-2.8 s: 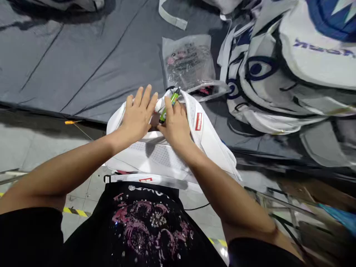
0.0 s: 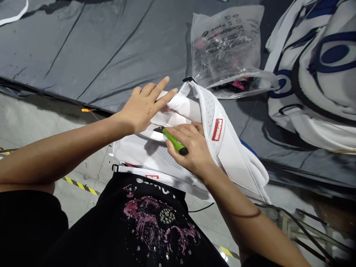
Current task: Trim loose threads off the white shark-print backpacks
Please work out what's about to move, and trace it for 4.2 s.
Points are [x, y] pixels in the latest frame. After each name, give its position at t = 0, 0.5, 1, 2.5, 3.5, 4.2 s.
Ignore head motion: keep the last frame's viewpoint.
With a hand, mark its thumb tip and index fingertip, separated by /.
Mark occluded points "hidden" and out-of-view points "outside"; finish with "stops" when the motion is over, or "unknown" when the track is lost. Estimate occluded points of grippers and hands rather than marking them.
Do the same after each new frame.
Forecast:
green thread snips: [174, 141] [171, 139] [160, 138] hidden [227, 161] [158, 135]
white shark-print backpack: [186, 147] [186, 147] [186, 147] [181, 149] [178, 176] [168, 153]
left hand: [157, 123]/[175, 90] [154, 122]/[172, 91] [147, 119]/[171, 91] [139, 112]/[167, 95] [182, 140]/[174, 142] [135, 138]/[122, 112]
right hand: [167, 139]/[162, 132] [166, 137]/[161, 132] [155, 136]/[152, 131] [233, 88]/[226, 86] [200, 145]/[196, 146] [161, 135]/[159, 138]

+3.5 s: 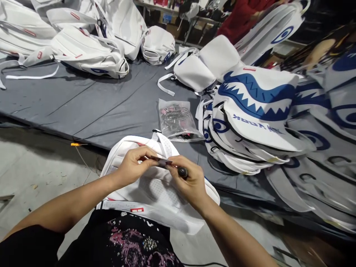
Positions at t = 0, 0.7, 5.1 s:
green thread snips: [181, 172] [143, 164] [119, 185]
white shark-print backpack: [159, 185] [151, 179] hidden
left hand: [159, 162]/[155, 164] [124, 167]/[117, 146] unknown
right hand: [168, 164]/[166, 165] [145, 165]/[143, 167] [124, 184]/[123, 184]

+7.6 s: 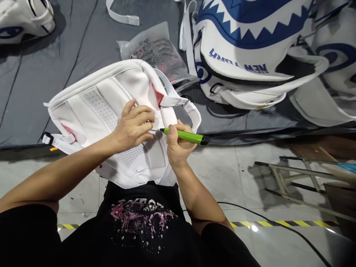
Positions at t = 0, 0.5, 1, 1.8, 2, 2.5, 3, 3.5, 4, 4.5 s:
green thread snips: [185, 136] [180, 134] [176, 133] [177, 133] [171, 133] [200, 217] [166, 150] [166, 158] [175, 125] [162, 111]
white shark-print backpack: [122, 125] [115, 121] [116, 119] [123, 127] [126, 131] [141, 179] [151, 164] [149, 157] [148, 147] [145, 147]
left hand: [156, 134]/[147, 130] [154, 132]/[147, 130] [154, 132]/[148, 129] [154, 132]/[148, 127] [148, 127]/[140, 117] [155, 173]/[141, 159] [128, 125]/[138, 106] [152, 126]/[162, 79] [147, 121]/[159, 83] [161, 124]/[164, 86]
right hand: [171, 126]/[167, 130] [164, 126]/[163, 129] [163, 126]/[162, 130] [163, 125]/[162, 130] [161, 126]/[160, 128] [157, 185]/[159, 174] [156, 141]/[151, 138] [154, 150]/[150, 144] [160, 127]/[163, 109] [154, 119]/[157, 96]

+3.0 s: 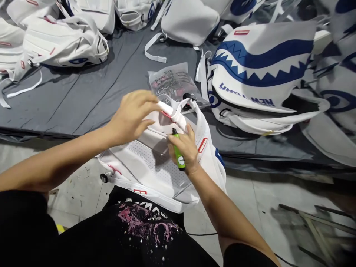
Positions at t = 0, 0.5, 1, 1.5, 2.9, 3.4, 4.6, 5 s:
green thread snips: [178, 151] [176, 159] [187, 134] [177, 124] [177, 134] [176, 137] [173, 138] [173, 138]
white shark-print backpack: [164, 159] [161, 157] [161, 151] [158, 151] stops
left hand: [152, 126]/[161, 114] [167, 134]/[181, 100] [163, 130]/[178, 102] [175, 134]/[182, 105] [174, 131]/[178, 106] [176, 131]/[175, 104] [164, 120]/[172, 105] [172, 129]/[175, 105]
right hand: [170, 144]/[167, 138] [167, 152]/[165, 144] [174, 135]/[179, 121] [169, 130]/[175, 112] [172, 135]/[169, 131] [170, 138]/[163, 135] [167, 138]/[164, 137] [166, 137]/[163, 135]

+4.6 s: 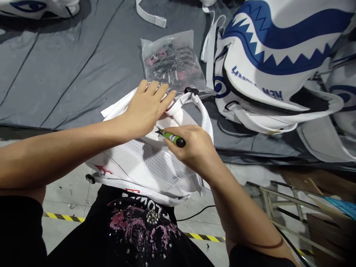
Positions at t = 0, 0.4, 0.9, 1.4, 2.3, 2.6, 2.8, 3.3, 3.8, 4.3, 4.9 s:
green thread snips: [172, 138] [171, 138] [167, 137] [151, 136] [145, 144] [145, 143] [145, 142] [149, 87] [144, 92] [153, 135] [138, 134]
left hand: [161, 114]/[173, 93] [171, 126]/[177, 93] [159, 117]/[174, 94] [142, 133]/[155, 88] [135, 135]/[150, 90] [133, 134]/[148, 91] [128, 131]/[151, 91] [122, 121]/[143, 86] [125, 124]/[138, 89] [122, 123]/[139, 84] [121, 123]/[134, 86]
right hand: [164, 138]/[160, 135] [163, 137]/[159, 134] [162, 136]/[158, 132] [149, 138]/[143, 132] [139, 145]/[133, 141] [140, 145]/[134, 139] [140, 143]/[135, 136] [136, 119]/[135, 93] [136, 112]/[134, 86] [148, 138]/[143, 129] [136, 137]/[129, 131]

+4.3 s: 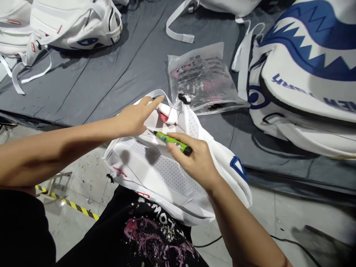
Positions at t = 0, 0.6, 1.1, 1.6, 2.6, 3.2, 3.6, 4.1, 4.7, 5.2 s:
green thread snips: [173, 142] [159, 140] [157, 139] [158, 140] [250, 126] [248, 115] [236, 128] [205, 160] [194, 138] [185, 126]
white shark-print backpack: [175, 163] [176, 163] [174, 162] [174, 163] [167, 164] [166, 164] [167, 171] [167, 171] [160, 170] [163, 176]
black and pink tag: hidden hidden hidden hidden hidden hidden [191, 141] [171, 149] hidden hidden
left hand: [145, 128]/[164, 94] [144, 129]/[159, 96] [144, 129]/[159, 97] [145, 129]/[159, 96] [143, 124]/[155, 97] [143, 124]/[156, 96] [178, 127]/[177, 109] [154, 150]/[152, 149] [133, 140]/[130, 124] [134, 139]/[133, 131]
right hand: [168, 145]/[164, 135] [156, 142]/[150, 136] [155, 141]/[150, 135] [154, 140]/[150, 136] [216, 112]/[217, 104] [219, 106]/[214, 107] [218, 144]/[203, 135] [183, 146]/[176, 145] [160, 137]/[159, 141] [154, 132]/[153, 134]

